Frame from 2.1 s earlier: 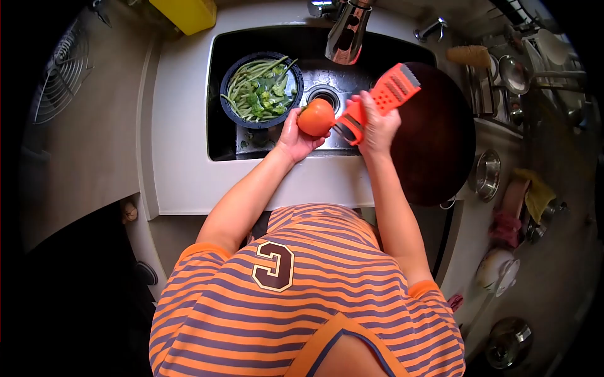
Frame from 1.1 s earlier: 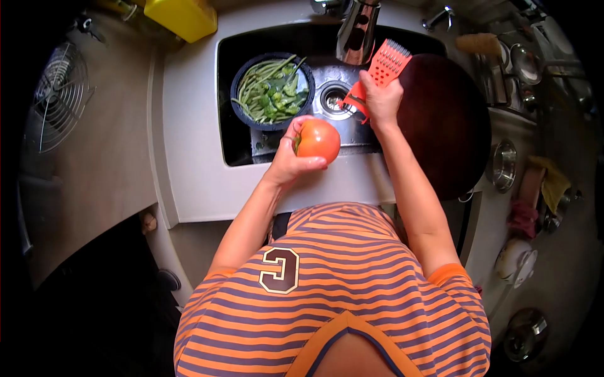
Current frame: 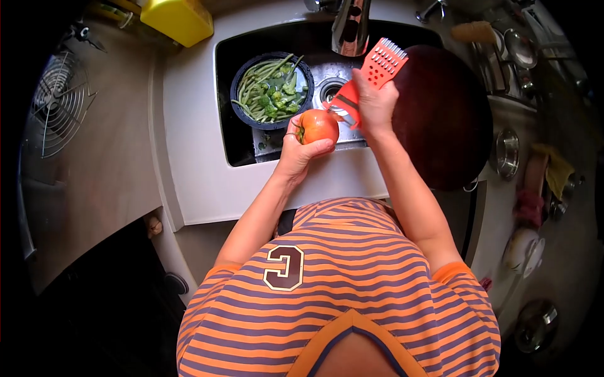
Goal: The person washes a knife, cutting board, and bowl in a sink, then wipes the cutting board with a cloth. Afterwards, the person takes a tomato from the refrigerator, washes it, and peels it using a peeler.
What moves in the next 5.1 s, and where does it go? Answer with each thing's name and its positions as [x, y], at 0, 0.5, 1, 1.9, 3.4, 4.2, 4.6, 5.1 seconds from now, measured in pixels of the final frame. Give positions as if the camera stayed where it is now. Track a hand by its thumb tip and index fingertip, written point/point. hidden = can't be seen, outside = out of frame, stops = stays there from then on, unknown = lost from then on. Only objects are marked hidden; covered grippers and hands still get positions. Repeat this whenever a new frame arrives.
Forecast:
red tomato: [318, 128] [307, 133] [320, 137] [313, 140] [306, 139] [308, 137] [303, 138] [301, 144]
orange peeler with grater: [367, 82] [347, 90] [340, 98] [339, 99] [339, 104] [337, 103] stops
left hand: [333, 142]/[314, 116] [320, 148]/[302, 120] [335, 155]/[324, 122] [321, 157]/[316, 124] [321, 152]/[303, 124] [330, 155]/[311, 119] [326, 148]/[305, 125] [317, 152]/[301, 129]
right hand: [351, 72]/[361, 73] [338, 81]/[350, 79] [331, 84]/[337, 81] [332, 88]/[334, 89] [333, 94]/[336, 95] [325, 95]/[335, 92] [323, 95]/[327, 99] [331, 96]/[334, 98]

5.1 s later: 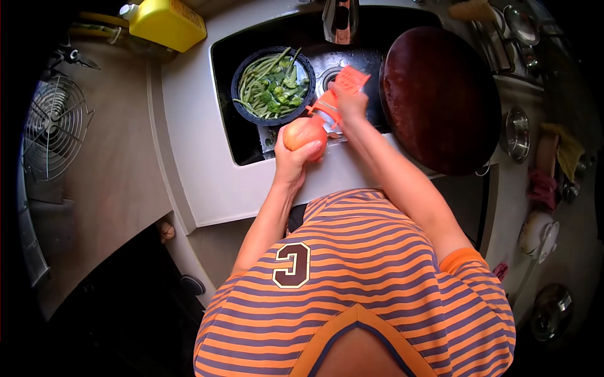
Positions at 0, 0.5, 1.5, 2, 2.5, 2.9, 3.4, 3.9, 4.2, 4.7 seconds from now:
red tomato: [305, 138] [308, 133] [312, 136] [312, 133] [307, 137] [319, 147] [326, 149] [323, 158] [320, 154] [327, 142]
orange peeler with grater: [338, 97] [331, 95] [345, 89] [336, 89] [342, 89] [361, 76] [350, 92] [356, 92] [352, 88] [354, 74]
left hand: [322, 145]/[303, 123] [320, 147]/[311, 110] [315, 154]/[313, 114] [317, 146]/[315, 114] [314, 157]/[304, 117] [320, 171]/[322, 123] [325, 175]/[335, 127] [318, 184]/[335, 137] [314, 178]/[332, 128] [335, 169]/[333, 120]
right hand: [332, 86]/[336, 88] [323, 79]/[325, 82] [340, 90]/[353, 83] [329, 74]/[330, 75] [338, 75]/[340, 78] [349, 70]/[359, 69] [343, 77]/[342, 81] [349, 70]/[342, 76] [347, 71]/[346, 73] [343, 76]/[345, 73]

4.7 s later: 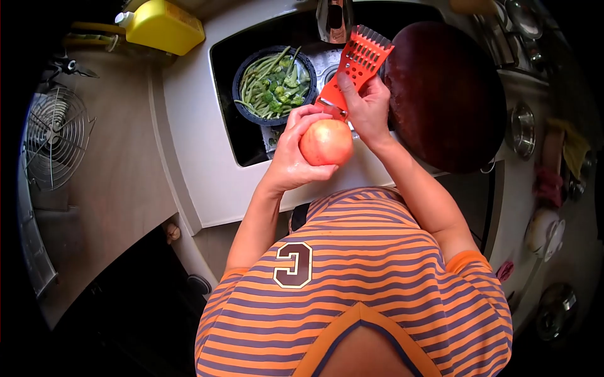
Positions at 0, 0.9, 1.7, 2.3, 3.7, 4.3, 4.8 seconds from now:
red tomato: [327, 143] [326, 146] [332, 140] [336, 130] [316, 138] [329, 144] [322, 155]
orange peeler with grater: [352, 74] [357, 76] [370, 80] [361, 90] [367, 75] [358, 87] [361, 83]
left hand: [335, 170]/[332, 121] [329, 172]/[332, 122] [348, 165]/[345, 119] [333, 129]/[341, 108] [322, 150]/[318, 117] [333, 168]/[336, 124] [320, 175]/[331, 130]
right hand: [341, 76]/[343, 72] [346, 80]/[350, 76] [354, 77]/[362, 75] [360, 72]/[359, 76] [353, 66]/[360, 66] [355, 72]/[354, 76] [357, 65]/[349, 76]

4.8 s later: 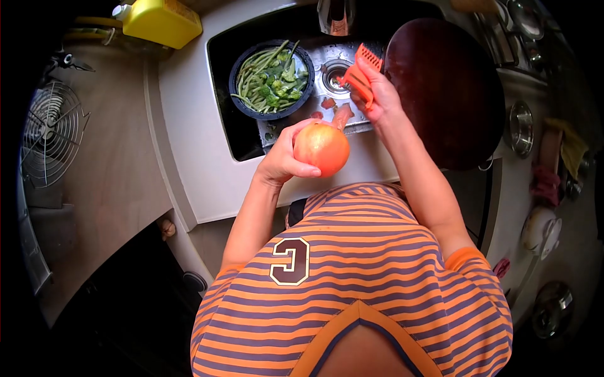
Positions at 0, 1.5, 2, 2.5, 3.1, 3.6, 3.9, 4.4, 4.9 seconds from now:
red tomato: [321, 149] [326, 137] [323, 132] [297, 140] [320, 131] [307, 125] [321, 132] [316, 126] [304, 135]
orange peeler with grater: [361, 77] [351, 89] [357, 84] [356, 81] [344, 86] [360, 70] [343, 87] [355, 87] [360, 81]
left hand: [318, 169]/[329, 123] [325, 160]/[327, 113] [330, 141]/[326, 113] [294, 155]/[304, 115] [328, 135]/[324, 105] [309, 130]/[309, 107] [324, 136]/[323, 110] [315, 132]/[318, 108] [300, 148]/[311, 114]
right hand: [356, 59]/[349, 70] [351, 70]/[345, 77] [349, 74]/[349, 76] [345, 76]/[352, 76] [338, 74]/[338, 76] [351, 63]/[355, 65] [342, 71]/[343, 74] [359, 68]/[349, 74] [355, 68]/[352, 71]

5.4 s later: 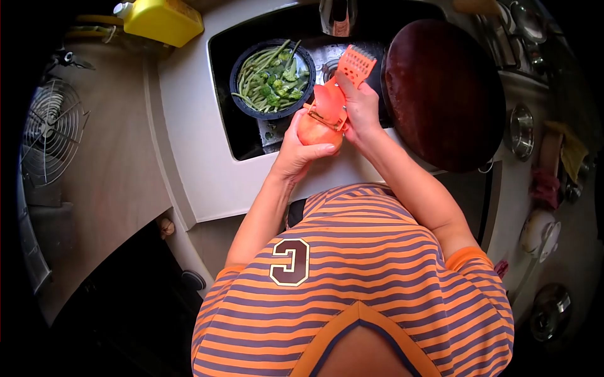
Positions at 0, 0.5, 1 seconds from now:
red tomato: [319, 131] [307, 142] [315, 142]
orange peeler with grater: [341, 89] [359, 78] [352, 70]
left hand: [333, 146]/[321, 107] [307, 159]/[317, 117] [311, 153]/[324, 117]
right hand: [342, 72]/[337, 75] [349, 70]/[352, 69] [345, 77]/[349, 75]

